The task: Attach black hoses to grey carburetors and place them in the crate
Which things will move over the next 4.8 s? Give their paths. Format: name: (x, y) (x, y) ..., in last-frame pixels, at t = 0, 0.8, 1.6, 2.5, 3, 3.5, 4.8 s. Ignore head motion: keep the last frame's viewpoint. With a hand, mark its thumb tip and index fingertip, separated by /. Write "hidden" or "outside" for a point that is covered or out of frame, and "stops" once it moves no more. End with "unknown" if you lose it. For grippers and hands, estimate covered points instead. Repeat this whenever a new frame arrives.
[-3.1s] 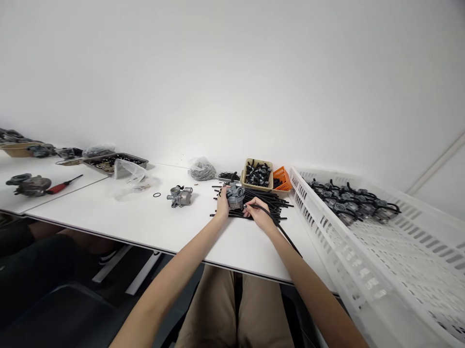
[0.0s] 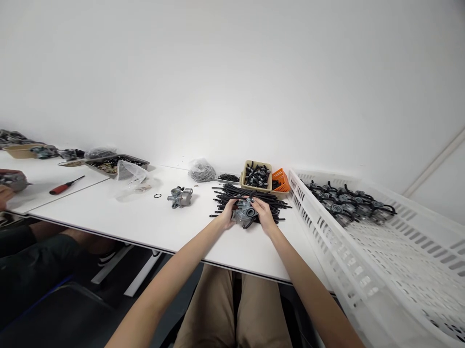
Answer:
grey carburetor: (244, 213) (239, 198) (237, 197) (242, 202) (268, 188) outside (368, 206)
long black hose: (254, 200) (250, 200) (246, 205) (249, 200) (274, 193) outside hidden
left hand: (239, 195)/(244, 203) (238, 194)/(233, 187) (239, 195)/(234, 188) (239, 197)/(240, 190) (241, 194)/(243, 185) (255, 209)/(257, 203) (254, 213)/(257, 210)
right hand: (251, 200)/(246, 199) (251, 200)/(251, 203) (247, 204)/(249, 205) (245, 204)/(248, 193) (268, 198)/(281, 189) outside (375, 197)/(374, 197)

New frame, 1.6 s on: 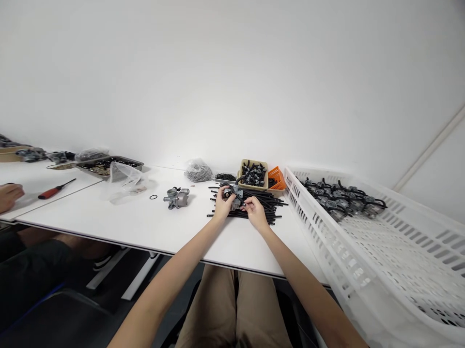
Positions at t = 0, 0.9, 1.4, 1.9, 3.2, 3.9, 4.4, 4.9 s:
grey carburetor: (234, 196) (239, 201) (263, 187) outside (358, 202) hidden hidden (352, 214)
long black hose: (243, 204) (245, 199) (270, 191) outside hidden hidden hidden hidden
left hand: (235, 194)/(230, 187) (236, 196)/(236, 189) (237, 193)/(239, 184) (252, 208)/(254, 201) (251, 212)/(253, 209) (247, 214)/(252, 213) stops
right hand: (244, 203)/(245, 204) (242, 203)/(245, 192) (264, 197)/(277, 187) outside (366, 192)/(366, 192) unknown

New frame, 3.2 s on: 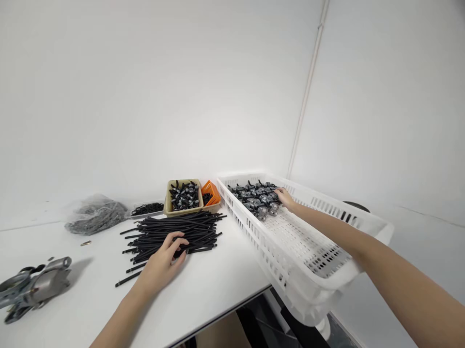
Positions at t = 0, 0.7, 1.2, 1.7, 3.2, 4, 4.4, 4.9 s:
grey carburetor: (272, 198) hidden hidden (272, 210) stops
grey carburetor: (35, 287) (35, 287) (35, 287) (35, 287) (35, 287) (13, 298) (89, 320) (202, 258)
left hand: (184, 251)/(188, 245) (180, 257)/(186, 252) (186, 252)/(189, 249) (182, 255)/(186, 251) (166, 254)/(172, 250) outside (85, 307)/(68, 324) (201, 253)/(200, 241)

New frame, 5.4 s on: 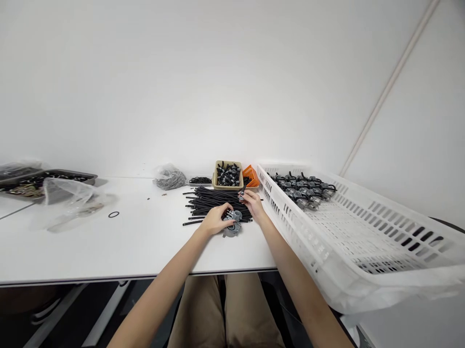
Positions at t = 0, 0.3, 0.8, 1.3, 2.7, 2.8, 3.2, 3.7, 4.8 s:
short black hose with fitting: (241, 196) (234, 201) stops
right hand: (241, 194)/(240, 194) (234, 204)/(233, 201) (234, 204)/(233, 201) (233, 205)/(233, 203) (234, 205)/(233, 204) (234, 204)/(232, 204) (233, 205)/(233, 204) (233, 204)/(231, 204) (235, 203)/(231, 200)

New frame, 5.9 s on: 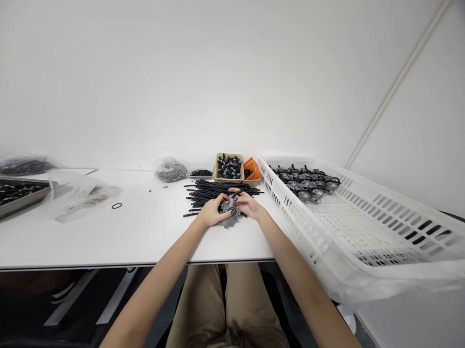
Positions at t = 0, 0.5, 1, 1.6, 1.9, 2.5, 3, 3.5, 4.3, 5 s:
left hand: (230, 212)/(229, 201) (231, 211)/(229, 200) (230, 211)/(229, 199) (231, 210)/(229, 195) (231, 210)/(229, 195) (231, 211)/(227, 191) stops
right hand: (235, 200)/(231, 190) (232, 202)/(228, 190) (234, 201)/(230, 190) (233, 202)/(230, 190) (234, 202)/(230, 189) (232, 201)/(230, 189) (232, 202)/(230, 189) (232, 200)/(230, 188) (232, 192)/(232, 191) (240, 184)/(233, 189)

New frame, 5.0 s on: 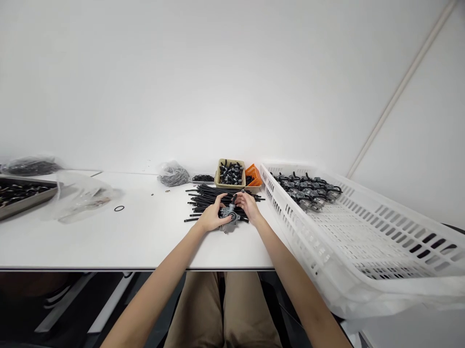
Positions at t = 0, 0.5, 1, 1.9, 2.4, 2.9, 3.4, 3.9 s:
grey carburetor: (229, 217) (229, 216) (228, 213) (202, 196) (202, 195) (202, 195) (206, 196) (207, 198)
short black hose with fitting: (235, 198) (229, 203) (231, 197) (195, 178) (194, 178) (194, 178) (198, 178) (201, 179)
long black hose: hidden hidden hidden (233, 209) (241, 194) (252, 186) (249, 189) (250, 201)
left hand: (231, 217)/(226, 194) (231, 216)/(226, 194) (222, 197)/(230, 194) (190, 186)/(198, 186) unknown
right hand: (241, 191)/(235, 195) (230, 204)/(226, 205) (229, 200)/(228, 201) (228, 209)/(227, 208) (239, 195)/(239, 193) (250, 186)/(252, 181) (243, 189)/(245, 184) (220, 203)/(221, 204)

